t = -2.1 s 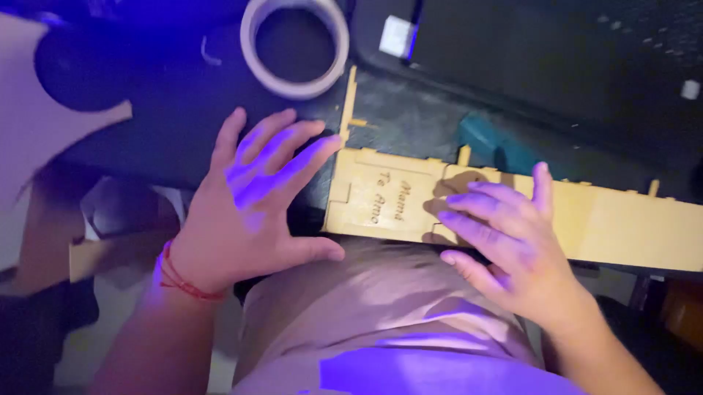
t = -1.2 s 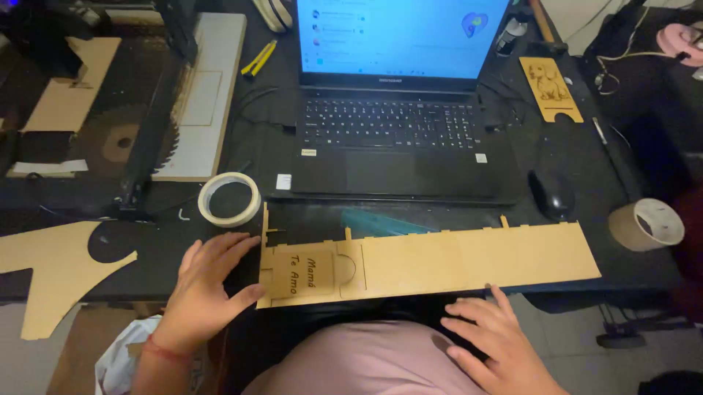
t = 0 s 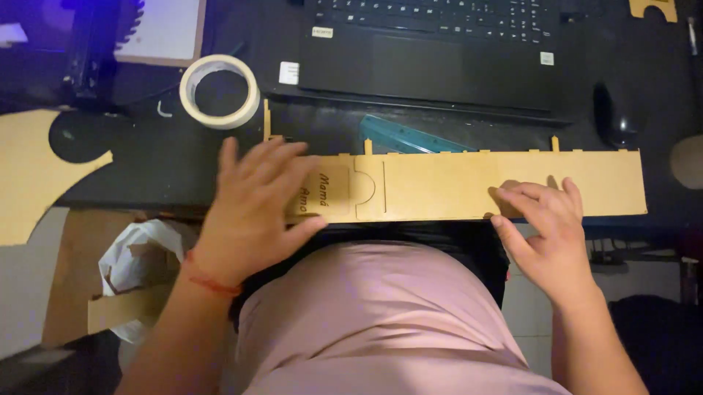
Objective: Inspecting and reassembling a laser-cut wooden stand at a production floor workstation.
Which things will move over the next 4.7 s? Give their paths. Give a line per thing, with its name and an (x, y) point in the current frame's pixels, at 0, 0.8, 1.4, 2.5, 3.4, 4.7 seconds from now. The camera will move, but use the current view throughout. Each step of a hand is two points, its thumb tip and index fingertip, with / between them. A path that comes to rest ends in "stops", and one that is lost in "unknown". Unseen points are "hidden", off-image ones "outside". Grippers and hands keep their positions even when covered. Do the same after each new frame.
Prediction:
left hand: (322, 224)/(315, 163) (341, 220)/(335, 167) (365, 229)/(359, 155) (367, 234)/(360, 150) (368, 230)/(358, 152) (404, 217)/(408, 186)
right hand: (496, 218)/(495, 198) (486, 217)/(491, 197) (485, 220)/(491, 200) (488, 216)/(494, 201) (488, 217)/(494, 202) (450, 214)/(440, 194)

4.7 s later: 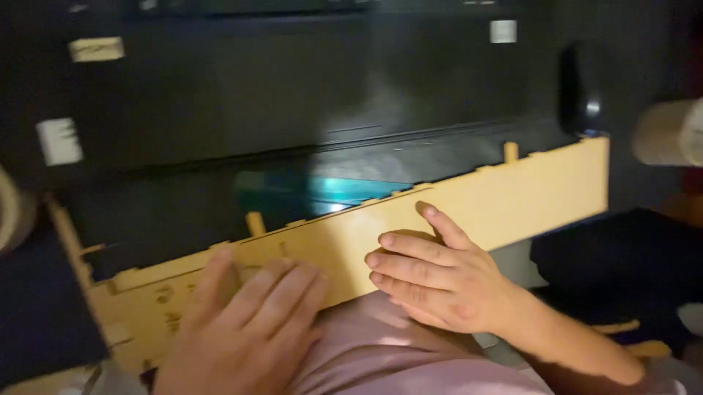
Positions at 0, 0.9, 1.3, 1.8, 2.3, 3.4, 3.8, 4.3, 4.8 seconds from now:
small wooden plaque engraved "Mamá Te Amo": (170, 313) (170, 313) (170, 313) (170, 313) (203, 313) (502, 211) (500, 210) (496, 214) (492, 210)
wooden stand panel with semicircular notch and slot: (324, 259) (324, 259) (324, 259) (324, 259) (324, 259) (350, 242) (345, 239) (351, 244) (357, 245)
left hand: (326, 326)/(324, 280) (336, 303)/(328, 286) (316, 326)/(327, 289) (189, 369)/(148, 287) (170, 373)/(176, 300) (402, 338)/(391, 280) (388, 336)/(391, 274) (392, 337)/(391, 279) (395, 339)/(394, 280)
right hand: (387, 296)/(370, 276) (458, 272)/(449, 260) (465, 272)/(453, 264) (451, 276)/(467, 248) (460, 342)/(448, 330) (540, 230)/(526, 195) (536, 230)/(527, 190) (531, 240)/(526, 213) (514, 237)/(525, 207)

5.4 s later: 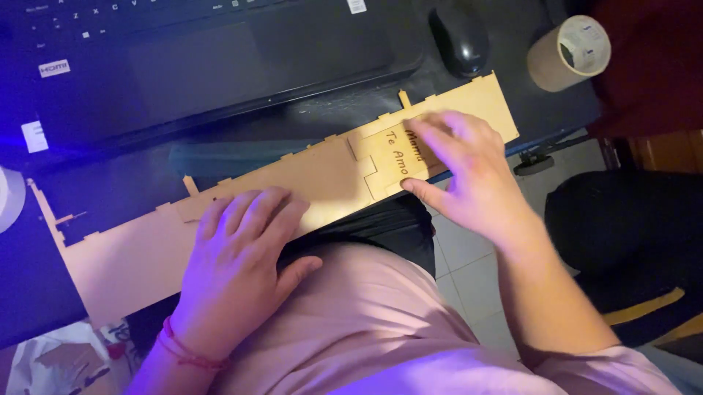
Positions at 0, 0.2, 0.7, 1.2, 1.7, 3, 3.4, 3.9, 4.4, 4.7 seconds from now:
small wooden plaque engraved "Mamá Te Amo": (402, 155) (400, 154) (402, 152) (408, 152) (416, 151) (478, 115) (479, 118) (487, 122) (493, 122) (486, 122)
left hand: (320, 264)/(304, 208) (321, 263)/(303, 205) (323, 262)/(308, 209) (388, 210)/(384, 148) (387, 191)/(391, 140) (444, 165)/(454, 100) (445, 163)/(452, 111) (454, 160)/(454, 112) (461, 156)/(464, 110) (461, 156)/(460, 111)
right hand: (402, 188)/(410, 125) (401, 181)/(394, 135) (413, 173)/(407, 124) (430, 198)/(433, 168) (427, 190)/(442, 159) (470, 141)/(476, 172) (476, 138)/(483, 167) (532, 136)/(532, 134) (535, 136)/(533, 137) (519, 137)/(524, 136)

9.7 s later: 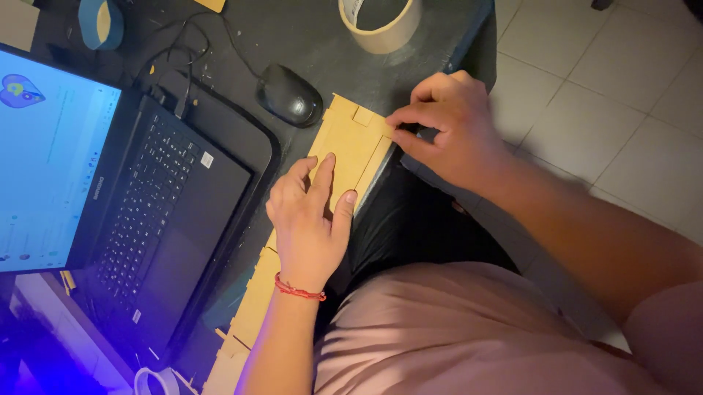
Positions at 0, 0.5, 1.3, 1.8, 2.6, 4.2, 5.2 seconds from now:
small wooden plaque engraved "Mamá Te Amo": (350, 144) (343, 143) (325, 178) (334, 172) (338, 162) (389, 102) (338, 164)
wooden stand panel with semicircular notch and slot: (250, 311) (250, 311) (250, 311) (258, 333) (257, 333) (258, 350) (253, 350)
left hand: (349, 195)/(333, 162) (326, 198)/(332, 162) (202, 347)/(192, 320) outside outside outside/(225, 384) outside
right hand: (392, 125)/(390, 125) (376, 121)/(387, 120) (337, 141)/(321, 159) (343, 142)/(327, 153) (362, 139)/(333, 142) (397, 96)/(378, 82) (276, 363)/(258, 349)

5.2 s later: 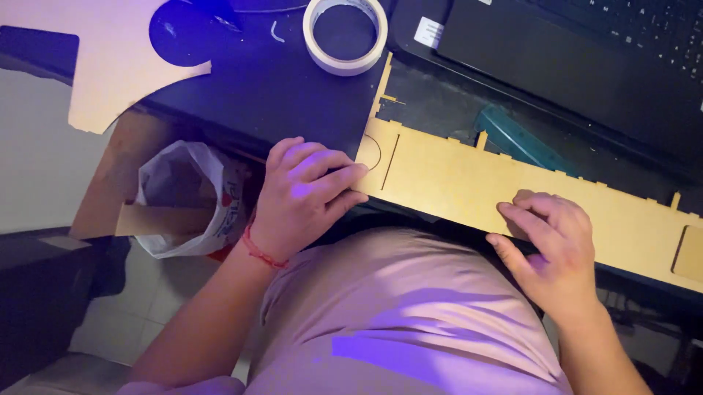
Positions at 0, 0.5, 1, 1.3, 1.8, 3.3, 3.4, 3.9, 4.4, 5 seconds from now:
left hand: (367, 192)/(361, 174) (351, 185)/(340, 184) (353, 184)/(346, 184) (338, 181)/(330, 177) (352, 185)/(350, 182) (389, 176)/(398, 153) (397, 190)/(402, 154) (432, 190)/(468, 171) (430, 193)/(460, 175) (380, 215)/(421, 143)
right hand: (490, 234)/(503, 210) (488, 230)/(501, 209) (491, 228)/(501, 205) (511, 230)/(510, 202) (494, 229)/(503, 205) (498, 211)/(504, 186) (500, 214)/(506, 187) (496, 222)/(503, 187) (483, 235)/(503, 188) (497, 229)/(506, 189)

